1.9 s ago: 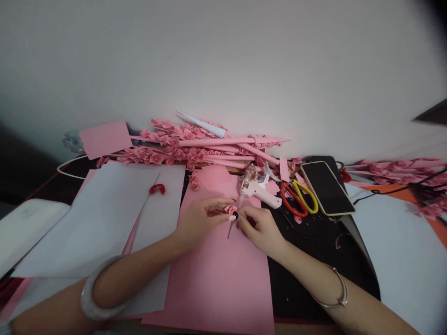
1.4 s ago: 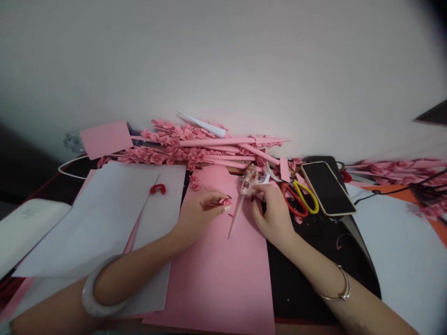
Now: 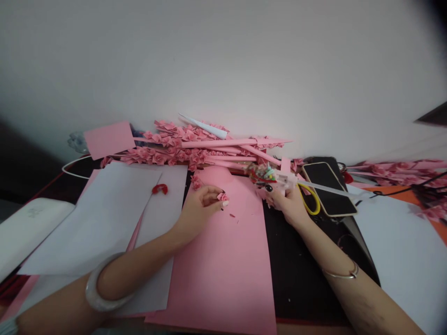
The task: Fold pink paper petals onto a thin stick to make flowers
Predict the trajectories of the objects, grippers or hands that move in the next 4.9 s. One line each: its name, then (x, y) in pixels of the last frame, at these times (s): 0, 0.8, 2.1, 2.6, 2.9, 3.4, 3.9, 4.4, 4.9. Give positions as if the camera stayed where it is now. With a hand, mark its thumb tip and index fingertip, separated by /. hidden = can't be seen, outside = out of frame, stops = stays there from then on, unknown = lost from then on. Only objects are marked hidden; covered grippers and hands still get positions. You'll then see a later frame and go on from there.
small pink paper flower: (222, 197) (224, 199) (222, 198) (225, 199) (232, 208) (235, 212) stops
pale pink hot glue gun: (274, 177) (262, 194) (261, 184) (260, 186) stops
left hand: (228, 202)/(223, 194) (226, 205)/(224, 199) (226, 201)/(222, 196) (228, 204)/(225, 195) (233, 213)/(228, 203) (235, 216)/(234, 211) (235, 219)/(235, 214) stops
right hand: (267, 187)/(270, 193) (256, 203)/(250, 195) (264, 194)/(266, 176) (262, 194)/(265, 174) (249, 219)/(241, 203) (244, 216)/(240, 212) stops

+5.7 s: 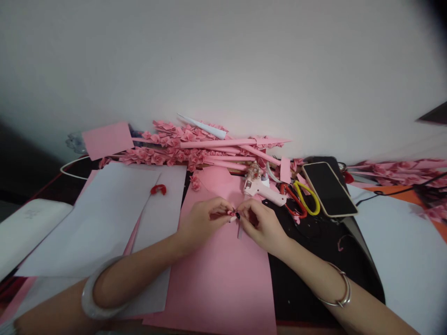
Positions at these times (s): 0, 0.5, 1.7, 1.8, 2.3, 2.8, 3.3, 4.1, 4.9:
small pink paper flower: (232, 214) (232, 210) (232, 210) (232, 210) (231, 208) (230, 209) (232, 213) (229, 208) (222, 196)
left hand: (233, 217)/(234, 213) (233, 214)/(230, 207) (234, 213)/(229, 204) (233, 213)/(229, 204) (234, 212)/(229, 203) (233, 213)/(228, 204) (234, 216)/(231, 207) (232, 212)/(228, 203) (223, 194)/(217, 186)
right hand: (243, 217)/(239, 215) (243, 216)/(239, 210) (251, 210)/(242, 211) (252, 210)/(241, 209) (247, 213)/(248, 214) (255, 203)/(254, 217) (262, 195)/(258, 206) (249, 204)/(253, 212) (252, 206)/(252, 208)

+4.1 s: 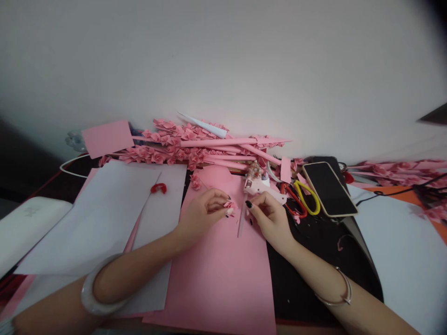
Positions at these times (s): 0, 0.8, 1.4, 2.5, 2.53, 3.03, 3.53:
small pink paper flower: (229, 207) (223, 195) (235, 212) (237, 216) stops
left hand: (232, 211)/(229, 202) (224, 193)/(218, 185) (237, 216)/(237, 208) (238, 220)/(236, 215) stops
right hand: (250, 203)/(254, 211) (253, 205)/(253, 207) (245, 212)/(246, 209) (242, 207)/(249, 215) (242, 207)/(249, 215) (243, 208)/(250, 217) (246, 206)/(252, 215)

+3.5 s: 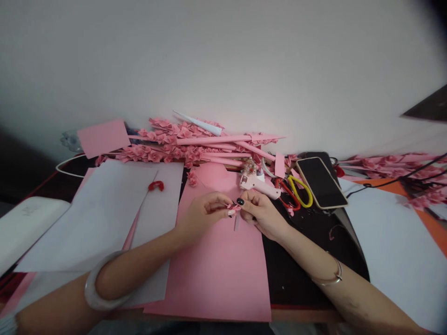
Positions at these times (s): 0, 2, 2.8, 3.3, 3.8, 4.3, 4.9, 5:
left hand: (234, 212)/(232, 207) (231, 203)/(226, 199) (230, 203)/(226, 199) (230, 205)/(230, 202) (232, 210)/(230, 203) stops

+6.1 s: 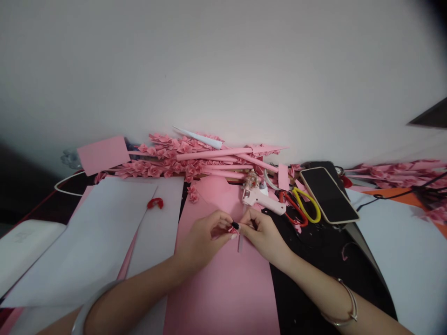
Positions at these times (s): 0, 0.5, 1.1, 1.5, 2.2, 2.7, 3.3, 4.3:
right hand: (234, 223)/(244, 230) (233, 223)/(244, 229) (235, 221)/(244, 229) (241, 216)/(244, 225) (235, 224)/(243, 230) stops

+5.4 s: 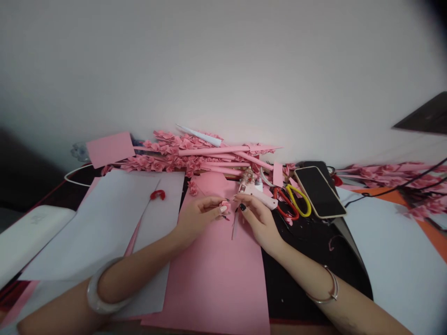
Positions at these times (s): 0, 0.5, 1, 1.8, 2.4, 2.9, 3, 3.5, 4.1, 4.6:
small pink paper flower: (225, 207) (228, 206) (229, 210) (227, 216) stops
left hand: (227, 207)/(229, 202) (226, 206)/(232, 200) (228, 211)/(235, 212) (226, 214)/(229, 218) (226, 213)/(233, 212) (229, 215)/(235, 214) (229, 216)/(234, 214) stops
right hand: (243, 206)/(236, 199) (238, 210)/(233, 201) (237, 211)/(234, 206) (238, 216)/(233, 216) stops

